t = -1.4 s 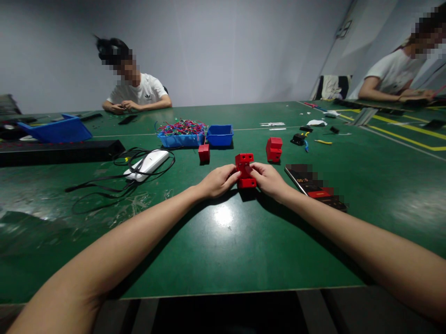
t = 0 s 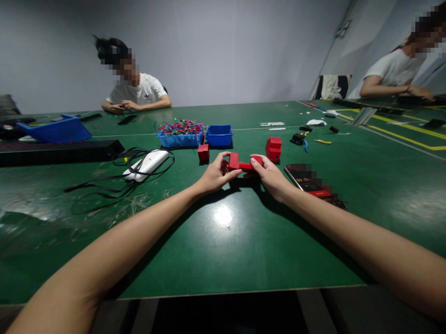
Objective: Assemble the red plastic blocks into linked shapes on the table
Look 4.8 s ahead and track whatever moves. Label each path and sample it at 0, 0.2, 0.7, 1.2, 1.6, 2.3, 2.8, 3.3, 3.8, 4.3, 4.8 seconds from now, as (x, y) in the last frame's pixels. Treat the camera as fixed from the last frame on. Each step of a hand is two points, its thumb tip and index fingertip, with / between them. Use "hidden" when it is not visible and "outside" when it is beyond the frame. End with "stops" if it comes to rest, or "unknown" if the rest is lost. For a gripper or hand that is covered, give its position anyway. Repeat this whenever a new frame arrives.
red plastic U-shaped base block: (245, 164) (244, 164) (242, 164) (241, 160) (241, 159) (247, 170) (249, 173) (240, 163) (242, 157) (244, 161) (239, 165)
left hand: (240, 171)/(233, 156) (239, 174)/(233, 157) (238, 163)/(230, 163) (239, 168)/(233, 162) (236, 163)/(232, 163) (239, 174)/(236, 161) (242, 182)/(244, 164) (235, 159)/(230, 165) (231, 155)/(229, 168) (242, 173)/(237, 176) (236, 163)/(233, 176)
right hand: (248, 159)/(249, 158) (247, 160)/(249, 158) (242, 168)/(245, 160) (246, 160)/(248, 162) (244, 162)/(245, 163) (238, 186)/(238, 176) (239, 187)/(238, 180) (238, 182)/(241, 170) (249, 161)/(251, 159) (254, 157)/(259, 150) (241, 178)/(243, 153)

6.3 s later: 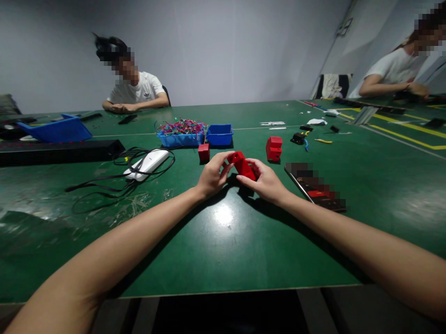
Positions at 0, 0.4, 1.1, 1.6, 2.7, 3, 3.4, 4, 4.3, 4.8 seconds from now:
red plastic U-shaped base block: (243, 167) (244, 175) (244, 176) (244, 175) (243, 176) (244, 177) (241, 174) (231, 165) stops
flat red plastic plug-in block: (203, 148) (203, 148) (203, 148) (205, 149) (201, 152) (228, 164) (238, 176) (250, 165) (249, 164) (253, 166)
left hand: (233, 165)/(236, 155) (236, 169)/(242, 158) (199, 149)/(202, 142) (198, 149)/(201, 145) (192, 151)/(189, 146) (224, 158)/(219, 152) (247, 190)/(243, 156) (246, 180)/(232, 155) stops
right hand: (237, 178)/(241, 162) (239, 175)/(239, 173) (239, 178)/(237, 174) (239, 178)/(237, 174) (238, 178)/(236, 174) (238, 175)/(236, 172) (237, 176)/(234, 173) (248, 164)/(258, 160) (249, 169)/(252, 160) (249, 173)/(254, 162)

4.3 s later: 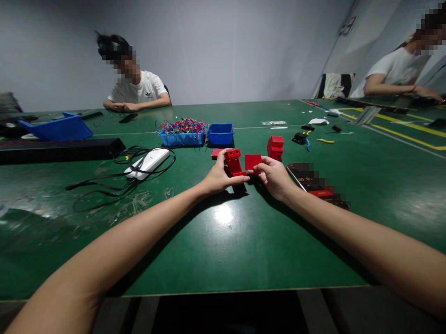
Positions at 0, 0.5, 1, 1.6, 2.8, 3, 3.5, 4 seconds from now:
right hand: (252, 168)/(255, 158) (252, 171)/(257, 160) (253, 169)/(254, 160) (250, 157)/(253, 158) (249, 166)/(255, 159) (249, 168)/(255, 160) (247, 163)/(254, 162) (249, 169)/(247, 159)

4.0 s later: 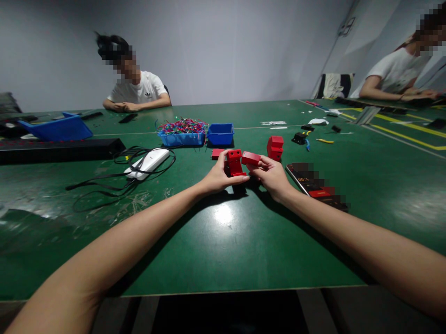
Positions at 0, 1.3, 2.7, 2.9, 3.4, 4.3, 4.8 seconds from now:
red plastic U-shaped base block: (236, 164) (236, 164) (237, 165) (237, 165) (237, 167) (238, 173) (237, 174)
flat red plastic plug-in block: (251, 160) (254, 168) (245, 169) (243, 168) (242, 167) (245, 173) (244, 174)
left hand: (248, 180)/(238, 153) (248, 180)/(237, 154) (248, 180)/(240, 151) (247, 180)/(239, 151) (245, 184)/(240, 150) (228, 165)/(223, 151) (227, 166)/(221, 160)
right hand: (248, 169)/(247, 159) (252, 155)/(256, 158) (244, 164)/(249, 159) (241, 168)/(247, 157) (239, 175)/(239, 148) (240, 194)/(238, 154) (239, 194)/(238, 154)

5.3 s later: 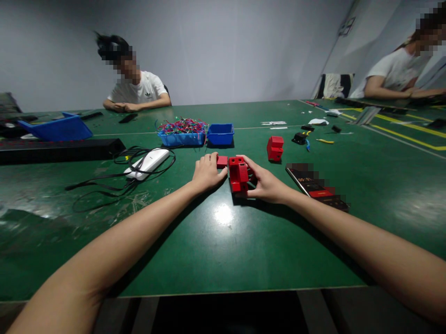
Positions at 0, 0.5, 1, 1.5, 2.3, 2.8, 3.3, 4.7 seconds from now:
red plastic U-shaped base block: (236, 174) (235, 175) (234, 176) (236, 174) (230, 166) stops
flat red plastic plug-in block: (243, 174) (242, 175) (241, 175) (242, 171) (237, 163) stops
flat red plastic plug-in block: (222, 161) (224, 165) (247, 173) (249, 173) (247, 163) (249, 164) (252, 167) (258, 161)
left hand: (226, 168)/(220, 156) (228, 169)/(228, 154) (224, 158)/(229, 149) (240, 196)/(239, 151) (238, 182)/(232, 150) (238, 185)/(235, 150) stops

